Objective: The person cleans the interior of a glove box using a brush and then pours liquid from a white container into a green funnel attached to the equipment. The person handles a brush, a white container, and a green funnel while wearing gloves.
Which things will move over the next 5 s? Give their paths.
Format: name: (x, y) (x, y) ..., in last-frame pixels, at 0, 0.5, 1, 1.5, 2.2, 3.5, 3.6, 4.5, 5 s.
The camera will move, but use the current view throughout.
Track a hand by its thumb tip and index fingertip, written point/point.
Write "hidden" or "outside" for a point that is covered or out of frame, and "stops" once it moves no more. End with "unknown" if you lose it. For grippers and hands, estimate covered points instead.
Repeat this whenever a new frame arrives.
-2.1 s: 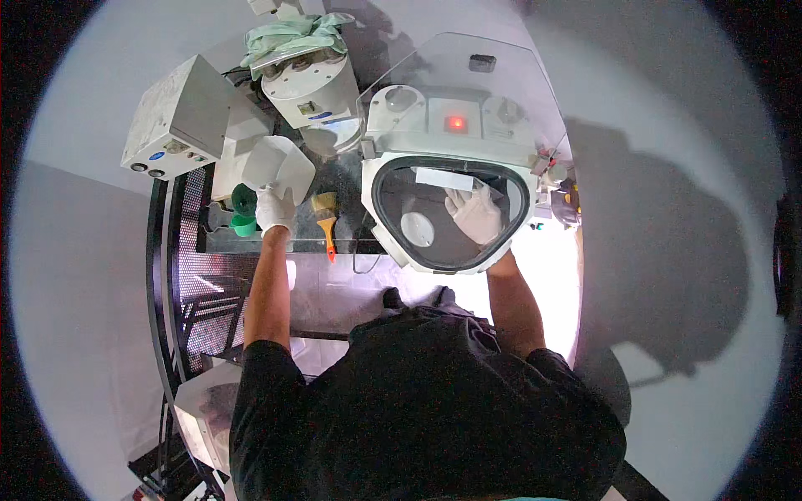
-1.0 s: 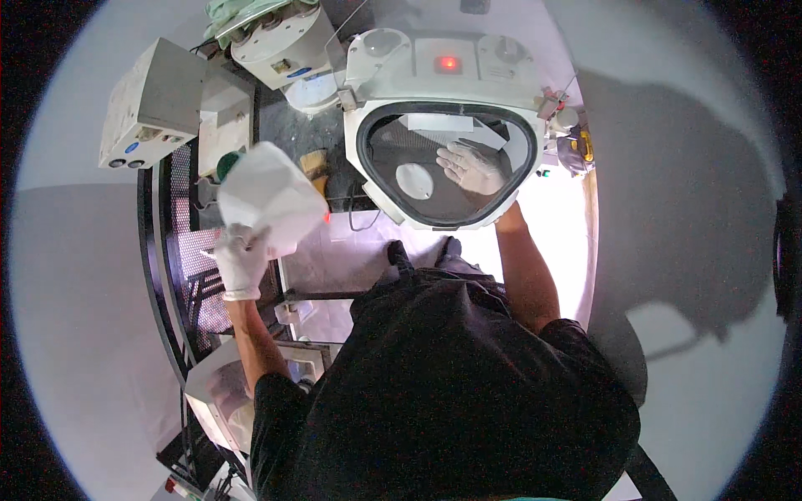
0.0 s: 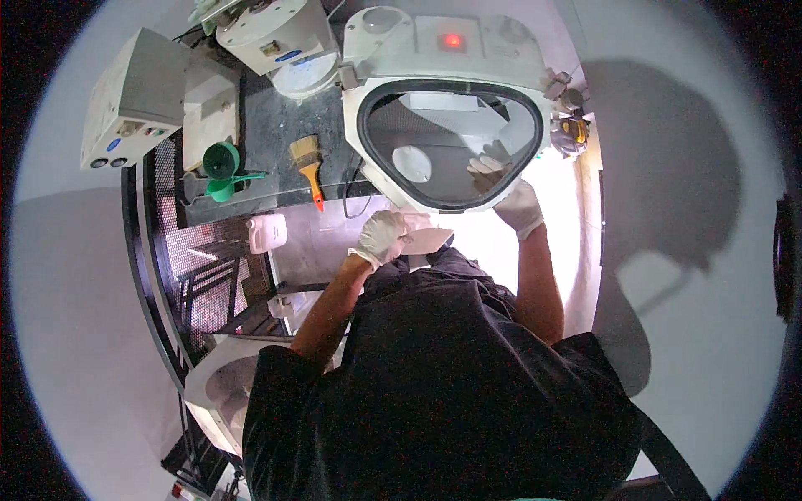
left hand: (413, 243)/(403, 231) (423, 239)/(418, 232) (424, 238)/(419, 234) (420, 237)/(415, 231) (421, 235)/(416, 232) (420, 237)/(419, 232) (420, 237)/(419, 232) (420, 236)/(419, 228) (424, 236)/(416, 226)
right hand: (480, 188)/(476, 168) (479, 214)/(450, 212) (476, 199)/(453, 186) (465, 190)/(446, 178) (482, 169)/(478, 159) (427, 165)/(424, 153) (412, 174)/(409, 165) (433, 173)/(432, 171) (445, 167)/(445, 159)

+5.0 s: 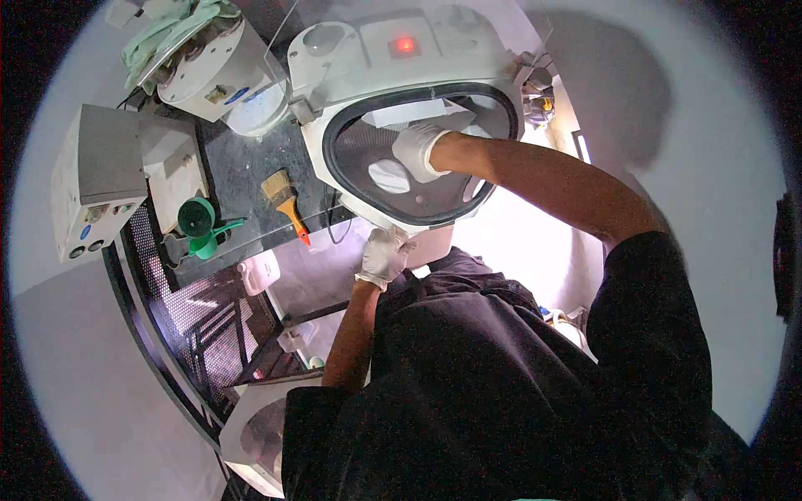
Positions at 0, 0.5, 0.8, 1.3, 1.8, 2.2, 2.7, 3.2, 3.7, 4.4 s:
orange-handled paintbrush: (286, 204) (286, 204) (286, 204) (284, 203) (330, 195) (460, 133) (442, 146) (413, 159) (381, 174) (365, 174)
right hand: (422, 174)/(421, 164) (325, 228)/(329, 216) (301, 245)/(302, 241) (291, 230)/(291, 224) (394, 223)/(354, 191) (480, 139)/(483, 134) (452, 150)/(457, 142) (457, 173)/(446, 153) (401, 182)/(405, 178) (378, 187)/(381, 182)

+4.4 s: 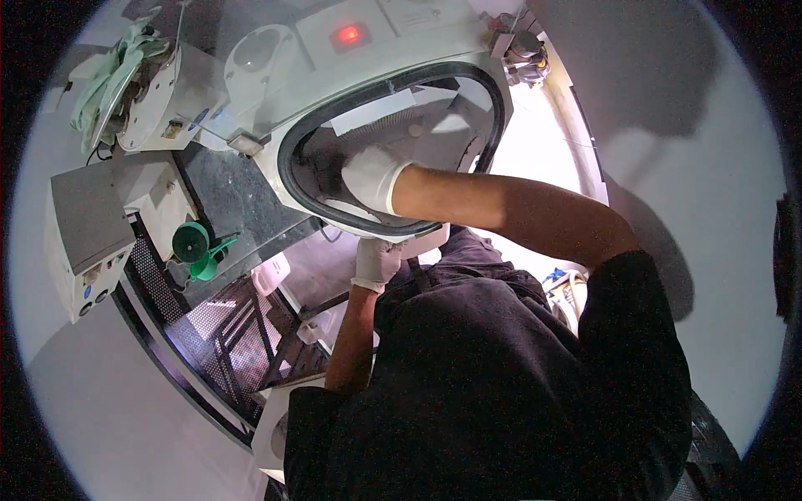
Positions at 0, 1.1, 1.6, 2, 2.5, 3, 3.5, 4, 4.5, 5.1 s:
orange-handled paintbrush: (343, 175) (351, 184) (407, 175) (404, 179) (400, 182) (396, 186) (425, 163) (407, 162) (387, 162) (407, 196)
right hand: (359, 188)/(363, 180) (365, 187)/(369, 182) (416, 172)/(424, 153) (437, 140)/(434, 133) (425, 176)/(426, 166) (411, 180)/(419, 176) (439, 164)/(450, 152) (437, 157)/(430, 144) (400, 169)/(412, 158) (404, 176)/(406, 172)

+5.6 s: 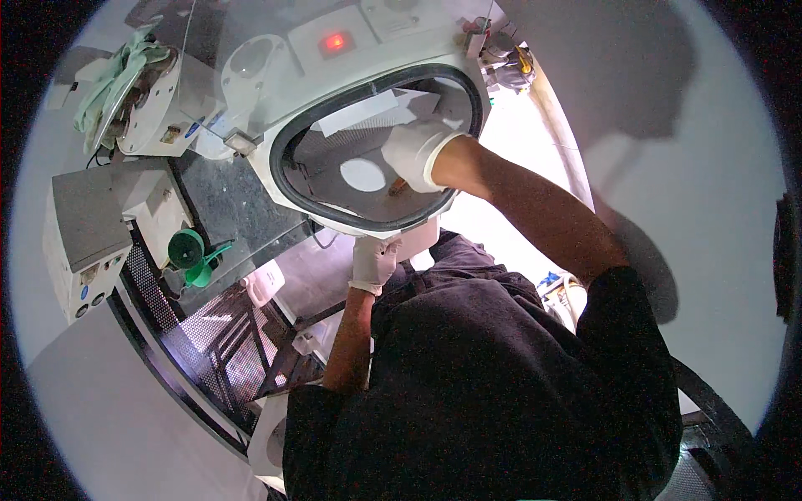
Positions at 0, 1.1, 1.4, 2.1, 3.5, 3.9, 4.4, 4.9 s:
orange-handled paintbrush: (399, 185) (397, 203) (329, 190) (353, 154) hidden (411, 167) (441, 144) (441, 144)
right hand: (404, 179)/(412, 164) (392, 182)/(396, 170) (338, 189)/(348, 175) (384, 166)/(386, 153) (406, 172)/(410, 164) (418, 177)/(427, 160) outside (365, 13)/outside

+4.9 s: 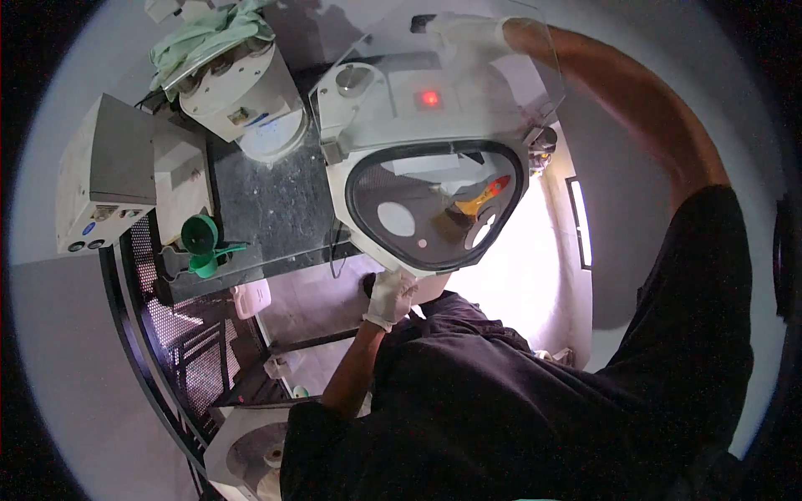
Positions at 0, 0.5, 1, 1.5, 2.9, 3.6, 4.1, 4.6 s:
orange-handled paintbrush: (470, 207) (470, 207) (470, 207) (470, 207) hidden (422, 210) (425, 216) (447, 193)
right hand: (446, 76)/(451, 64) (422, 76)/(427, 66) (425, 58)/(428, 53) (624, 52)/(600, 35) (445, 209)/(448, 209) (434, 207)/(432, 199) (442, 213)/(447, 210) (460, 198)/(462, 199)

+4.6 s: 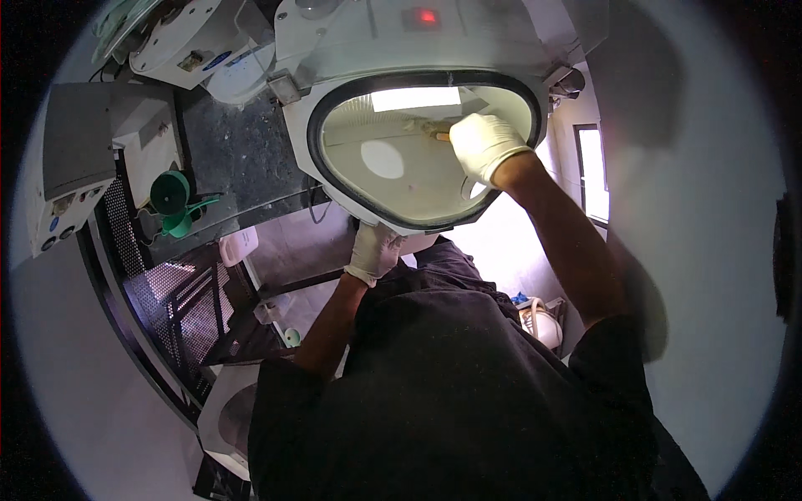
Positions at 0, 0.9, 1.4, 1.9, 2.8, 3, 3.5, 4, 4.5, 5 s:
orange-handled paintbrush: (442, 134) (423, 182) (371, 165) (421, 187) (423, 189) (421, 170) (418, 177) (388, 170) (359, 164) (412, 177)
right hand: (458, 140)/(461, 141) (437, 186)/(439, 179) (394, 173)/(395, 165) (431, 171)/(433, 164) (430, 165)/(427, 158) (439, 153)/(434, 145) (434, 162)/(439, 160) (436, 176)/(438, 171) (380, 172)/(382, 167) (427, 170)/(426, 163)

